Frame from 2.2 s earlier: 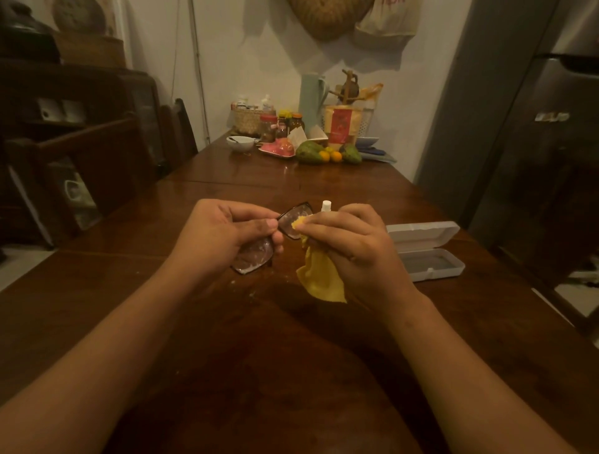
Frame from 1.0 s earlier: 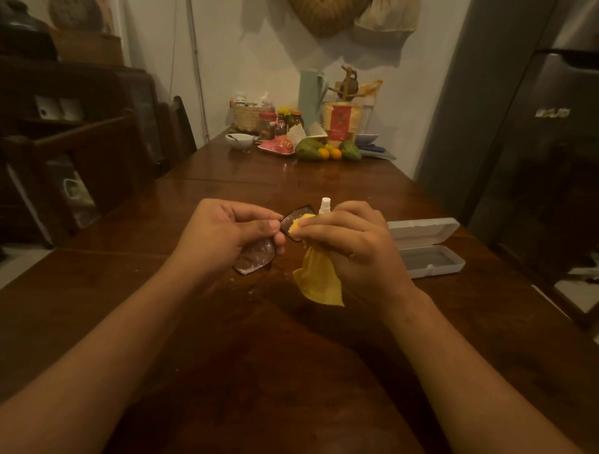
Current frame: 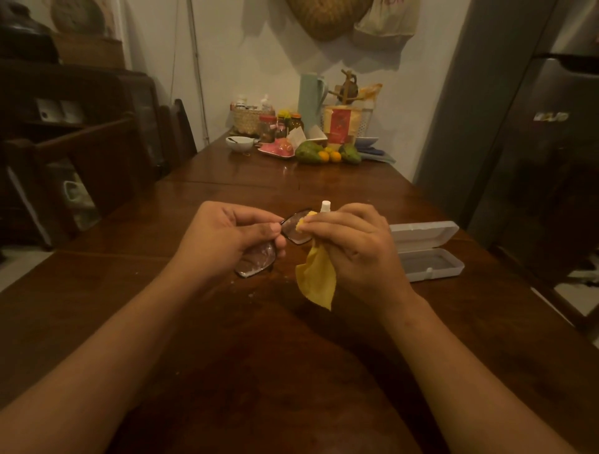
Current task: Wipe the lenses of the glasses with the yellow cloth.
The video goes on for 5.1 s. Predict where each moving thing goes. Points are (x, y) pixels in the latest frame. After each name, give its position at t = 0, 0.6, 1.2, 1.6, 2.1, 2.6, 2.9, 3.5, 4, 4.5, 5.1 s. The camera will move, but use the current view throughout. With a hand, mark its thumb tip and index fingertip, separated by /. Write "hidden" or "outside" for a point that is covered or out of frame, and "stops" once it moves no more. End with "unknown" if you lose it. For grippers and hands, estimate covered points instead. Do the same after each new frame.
dark-framed glasses: (283, 229) (285, 231) (279, 228) (276, 225) (280, 228) (280, 228) (280, 229) (281, 230) (279, 257) (273, 271) (278, 265)
yellow cloth: (316, 273) (320, 276) (311, 276) (305, 278) (307, 272) (310, 276) (303, 280) (312, 277) (307, 293) (296, 299) (281, 299)
left hand: (279, 230)/(287, 226) (280, 232)/(289, 226) (274, 228)/(283, 223) (270, 224)/(279, 218) (276, 228)/(285, 222) (276, 228)/(283, 222) (276, 229)/(286, 222) (276, 230)/(284, 223) (273, 256)/(284, 256) (258, 269)/(273, 243) (238, 273)/(257, 259)
right hand: (322, 235)/(307, 219) (322, 232)/(307, 213) (311, 246)/(293, 220) (310, 250)/(300, 231) (311, 238)/(308, 222) (311, 248)/(307, 229) (304, 255)/(299, 239) (313, 240)/(307, 223) (307, 264)/(296, 253) (288, 311)/(277, 289) (291, 299)/(278, 292)

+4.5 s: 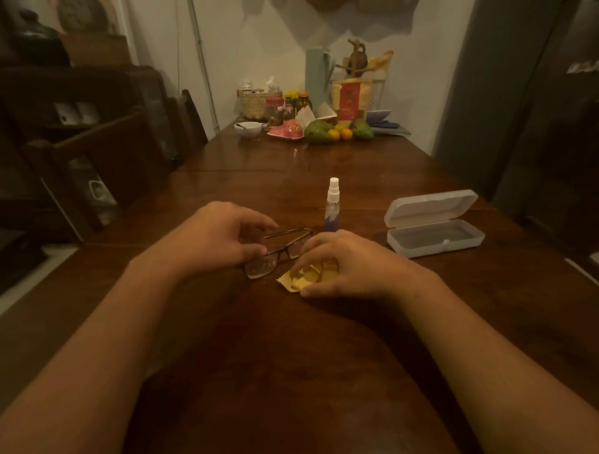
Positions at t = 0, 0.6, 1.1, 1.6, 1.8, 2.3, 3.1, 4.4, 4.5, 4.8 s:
dark-framed glasses: (283, 251) (288, 245) (280, 231) (257, 227) (244, 228) (224, 226) (268, 239) (307, 186) (307, 182) (309, 178)
yellow cloth: (307, 277) (293, 278) (331, 268) (328, 273) (328, 274) (331, 280) (323, 271) (311, 235) (285, 201) (312, 233)
left hand: (268, 250)/(281, 223) (249, 255)/(267, 240) (247, 228)/(256, 219) (227, 225)/(231, 225) (228, 229)/(235, 223) (215, 246)/(208, 227) (242, 243)/(246, 240) (265, 214)/(284, 212) (265, 213)/(282, 213) (261, 208)/(281, 205)
right hand: (300, 289)/(289, 269) (302, 277)/(290, 271) (309, 242)/(301, 234) (304, 248)/(296, 240) (303, 251)/(295, 242) (305, 256)/(292, 246) (302, 245)/(291, 233) (306, 211)/(297, 188) (298, 221)/(283, 200) (310, 208)/(301, 186)

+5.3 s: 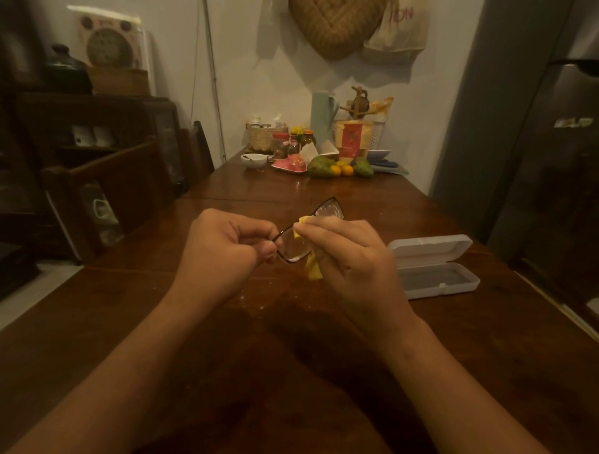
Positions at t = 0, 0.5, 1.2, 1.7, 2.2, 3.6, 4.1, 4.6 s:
dark-framed glasses: (312, 216) (309, 217) (308, 218) (305, 213) (301, 207) (303, 210) (307, 212) (302, 218)
yellow cloth: (313, 267) (308, 270) (303, 278) (298, 279) (290, 274) (279, 257) (298, 278) (296, 264)
left hand: (270, 247)/(284, 248) (269, 246)/(283, 247) (267, 246)/(282, 247) (264, 247)/(281, 247) (253, 242)/(279, 233) (259, 247)/(278, 241) (263, 247)/(279, 249) (259, 254)/(280, 248)
right hand: (318, 245)/(303, 221) (311, 251)/(296, 227) (299, 257)/(291, 233) (292, 256)/(290, 244) (294, 261)/(287, 241) (287, 271)/(285, 249) (307, 250)/(300, 233) (301, 259)/(288, 231)

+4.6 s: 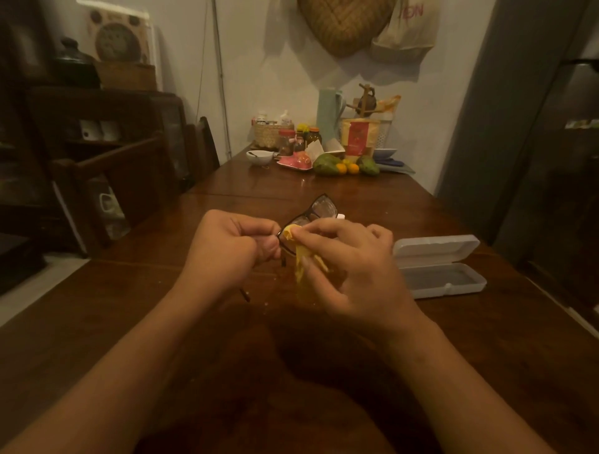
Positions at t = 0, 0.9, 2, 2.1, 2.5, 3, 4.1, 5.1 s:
yellow cloth: (302, 260) (309, 274) (321, 278) (318, 274) (324, 280) (321, 283) (323, 280) (328, 281)
right hand: (307, 256)/(295, 228) (310, 250)/(299, 233) (324, 240)/(319, 219) (320, 242)/(312, 218) (325, 239)/(319, 216) (322, 247)/(308, 228) (327, 237)/(322, 214) (329, 239)/(320, 219)

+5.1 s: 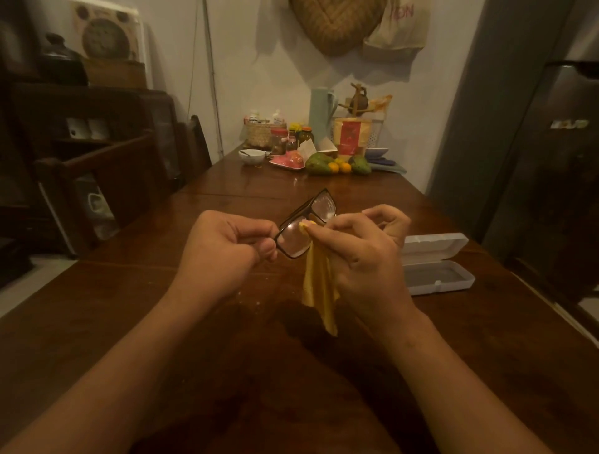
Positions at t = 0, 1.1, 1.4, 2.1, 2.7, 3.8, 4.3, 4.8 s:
yellow cloth: (319, 280) (315, 286) (316, 281) (308, 284) (310, 286) (306, 290) (313, 287) (312, 286)
right hand: (320, 238)/(311, 218) (306, 255)/(294, 235) (318, 247)/(311, 229) (310, 241)/(304, 226) (305, 237)/(307, 224) (295, 251)/(292, 236) (311, 243)/(307, 230) (309, 237)/(308, 224)

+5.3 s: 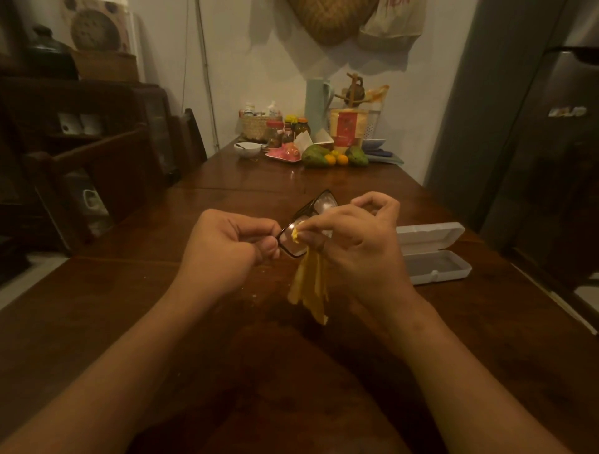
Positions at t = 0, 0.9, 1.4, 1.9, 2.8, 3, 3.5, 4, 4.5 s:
dark-framed glasses: (310, 210) (308, 208) (310, 215) (308, 217) (324, 226) (324, 228) (314, 222) (313, 227) (298, 251)
yellow cloth: (311, 280) (311, 287) (313, 285) (312, 281) (349, 265) (352, 263) (346, 274) (343, 279) (343, 286)
left hand: (265, 245)/(285, 247) (261, 243)/(282, 244) (266, 249)/(285, 250) (264, 248)/(283, 251) (266, 260)/(295, 257) (267, 259)/(296, 257) (261, 254)/(283, 246) (259, 255)/(282, 255) (258, 266)/(273, 276)
right hand: (305, 231)/(303, 218) (306, 245)/(301, 239) (299, 232)/(298, 221) (297, 238)/(296, 227) (346, 203)/(351, 196) (334, 212)/(339, 205) (335, 225)/(339, 216) (324, 232)/(325, 225) (323, 239)/(319, 235)

